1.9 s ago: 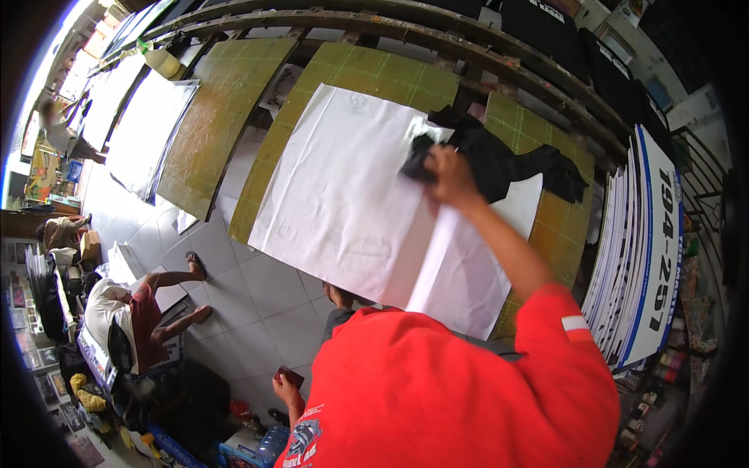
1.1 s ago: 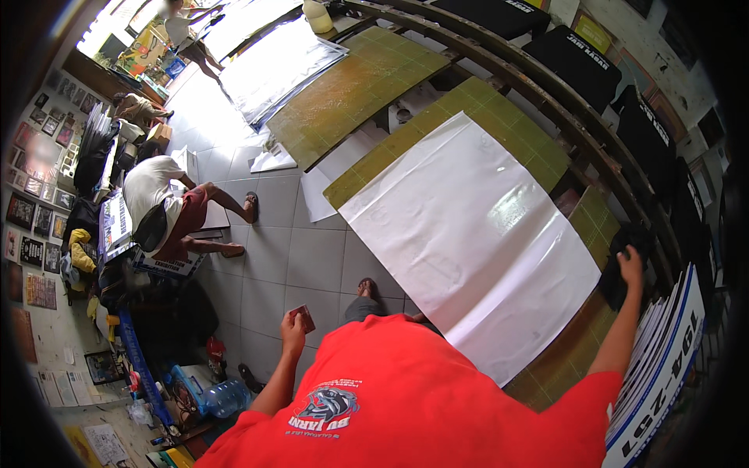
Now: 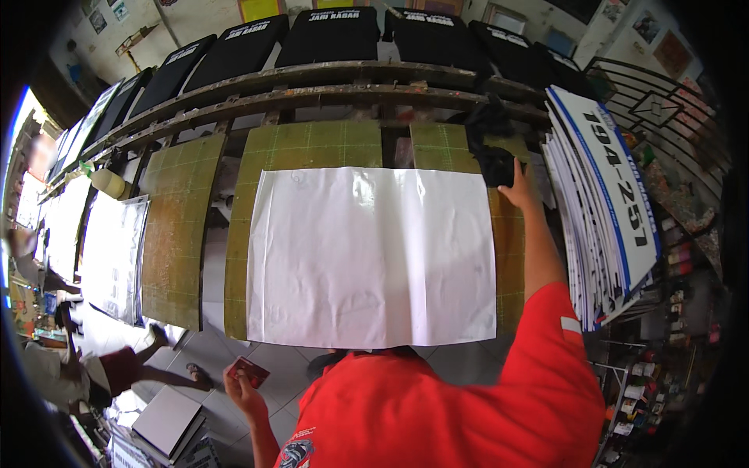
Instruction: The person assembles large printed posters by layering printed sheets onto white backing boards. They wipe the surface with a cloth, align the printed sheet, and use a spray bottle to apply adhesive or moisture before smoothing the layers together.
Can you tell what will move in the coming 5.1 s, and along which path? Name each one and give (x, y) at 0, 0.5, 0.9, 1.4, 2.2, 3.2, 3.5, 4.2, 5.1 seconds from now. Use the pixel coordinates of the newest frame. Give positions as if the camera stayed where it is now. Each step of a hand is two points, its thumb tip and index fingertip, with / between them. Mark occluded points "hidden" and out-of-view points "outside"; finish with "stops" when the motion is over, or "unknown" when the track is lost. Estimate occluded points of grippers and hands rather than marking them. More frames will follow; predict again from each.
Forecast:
small red card: (248, 372) (298, 395) (290, 362) (293, 308) (258, 328) (244, 320) (249, 325) (253, 332) (255, 337)
blue and white 194-257 poster: (614, 181) (614, 181) (614, 181) (620, 183) (421, 92) (377, 253) stops
left hand: (239, 370)/(241, 366) (287, 394)/(289, 390) (280, 356)/(277, 349) (284, 302)/(280, 290) (244, 321)/(247, 313) (241, 315)/(244, 309) (260, 327)/(251, 323) (261, 337)/(257, 331) (260, 338)/(255, 324)
right hand: (502, 190)/(518, 157) (518, 114)/(521, 110) (545, 182)/(553, 167) (615, 253)/(624, 247) (579, 322)/(585, 302) (468, 337)/(469, 329) (470, 336)/(470, 328) (445, 338)/(443, 314) (440, 343)/(440, 320)

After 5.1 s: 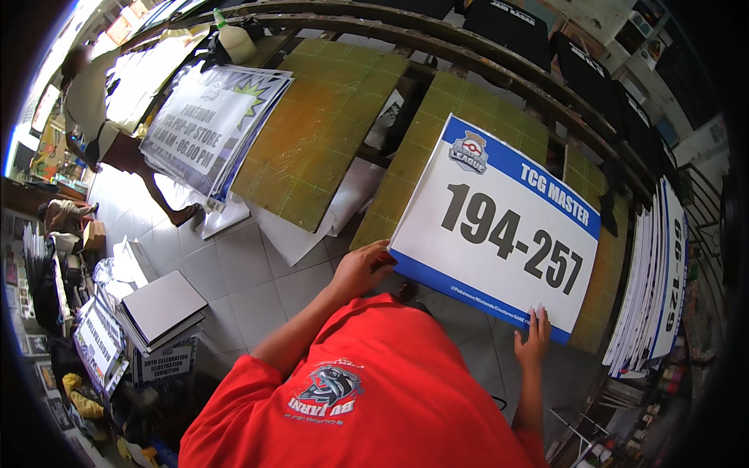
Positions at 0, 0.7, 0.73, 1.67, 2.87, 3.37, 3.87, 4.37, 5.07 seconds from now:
small red card: (379, 262) (390, 275) (402, 274) hidden hidden hidden hidden hidden hidden
Pokémon TCG pop-up store poster: (211, 126) (211, 126) (211, 126) (211, 126) (195, 131) (182, 124) (92, 180) (184, 108) (205, 124)
left hand: (386, 266)/(385, 249) (391, 289)/(392, 265) (398, 289)/(401, 263) outside (213, 199)/(217, 186) (173, 172)/(174, 166) (35, 180)/(38, 172) (222, 20)/outside (225, 168)/(230, 142)
right hand: (522, 332)/(534, 311) (412, 285)/(410, 266) (423, 283)/(421, 267) (647, 359)/(645, 367) (300, 259)/(300, 254) (229, 180)/(228, 153) (152, 192)/(146, 183) (213, 164)/(214, 163) (243, 194)/(248, 190)

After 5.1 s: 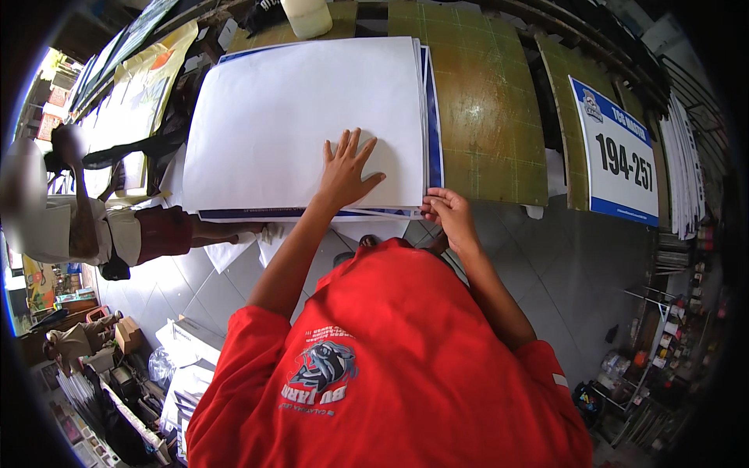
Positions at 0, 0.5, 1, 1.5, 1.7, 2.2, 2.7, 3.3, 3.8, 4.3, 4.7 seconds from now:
left hand: (380, 175)/(373, 139) (411, 203)/(416, 188) (411, 201)/(419, 193) stops

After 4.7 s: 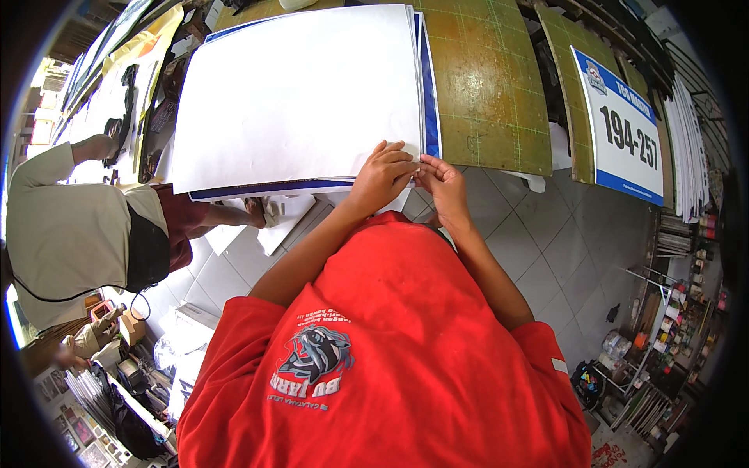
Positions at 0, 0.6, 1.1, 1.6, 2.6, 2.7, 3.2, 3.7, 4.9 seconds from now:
Pokémon TCG pop-up store poster: (302, 99) (302, 100) (302, 100) (301, 101) (288, 99) (288, 99) (285, 99) (297, 93) (299, 99)
left hand: (410, 174)/(417, 167) (410, 174)/(412, 167) (411, 177)/(413, 170) (410, 178)/(413, 172) (414, 180)/(416, 172) (414, 178)/(416, 171) (416, 177)/(419, 170) (433, 170)/(428, 165) (410, 174)/(413, 168)
right hand: (420, 170)/(420, 157) (419, 173)/(416, 173) (419, 172)/(415, 174) (421, 171)/(416, 179) (427, 172)/(422, 175) (428, 171)/(423, 175) (427, 166)/(425, 173) (442, 147)/(441, 152) (419, 168)/(413, 174)

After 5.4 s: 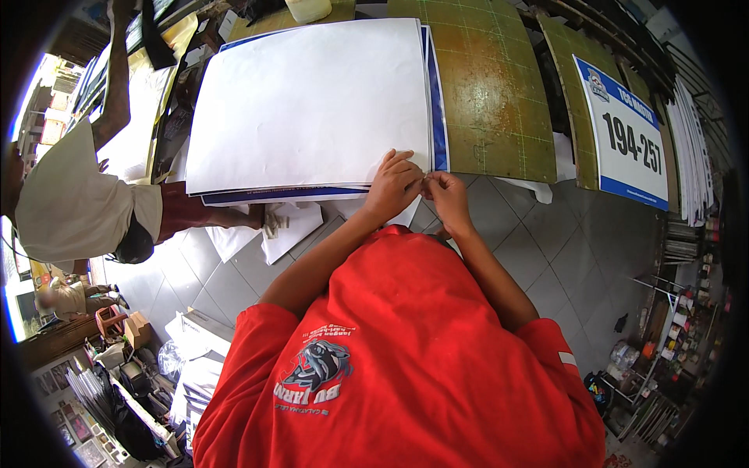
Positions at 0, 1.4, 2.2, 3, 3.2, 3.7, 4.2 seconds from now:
Pokémon TCG pop-up store poster: (311, 110) (311, 110) (307, 109) (289, 129) (288, 127) (292, 133) (295, 134)
left hand: (418, 182)/(420, 177) (416, 174)/(416, 172) (386, 172)/(385, 174) (331, 161)/(333, 161) (342, 152)/(343, 149) (423, 132)/(395, 130) (419, 144)/(400, 147)
right hand: (428, 179)/(422, 181) (424, 176)/(420, 178) (423, 166)/(424, 173) (420, 168)/(422, 173) (423, 170)/(424, 170) (421, 176)/(421, 158) (425, 175)/(423, 153)

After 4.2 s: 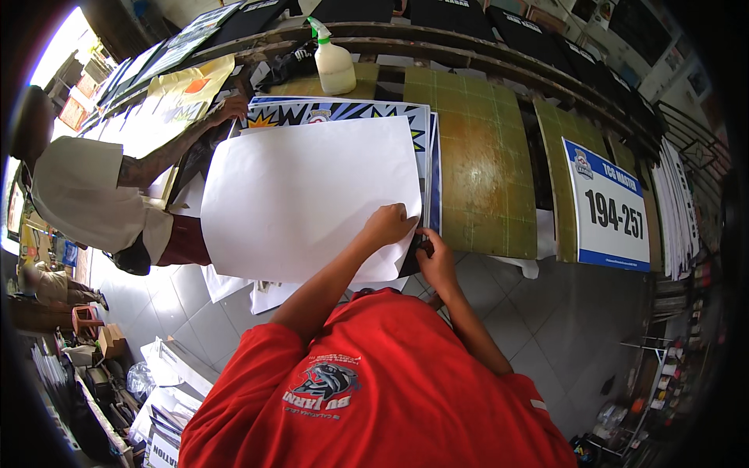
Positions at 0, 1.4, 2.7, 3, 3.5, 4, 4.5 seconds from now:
Pokémon TCG pop-up store poster: (310, 199) (352, 222) (341, 186) (344, 185) (344, 184) (333, 188) (335, 186)
left hand: (417, 222)/(400, 223) (432, 233)/(426, 237) (376, 199)/(358, 185) (452, 189)/(436, 184) (434, 188)/(428, 191) (436, 187)/(431, 179) (430, 188)/(431, 172)
right hand: (420, 250)/(419, 230) (449, 209)/(450, 209) (456, 201)/(459, 192) (450, 196)/(454, 187) (444, 203)/(445, 190) (444, 199)/(445, 187) (442, 200)/(443, 170)

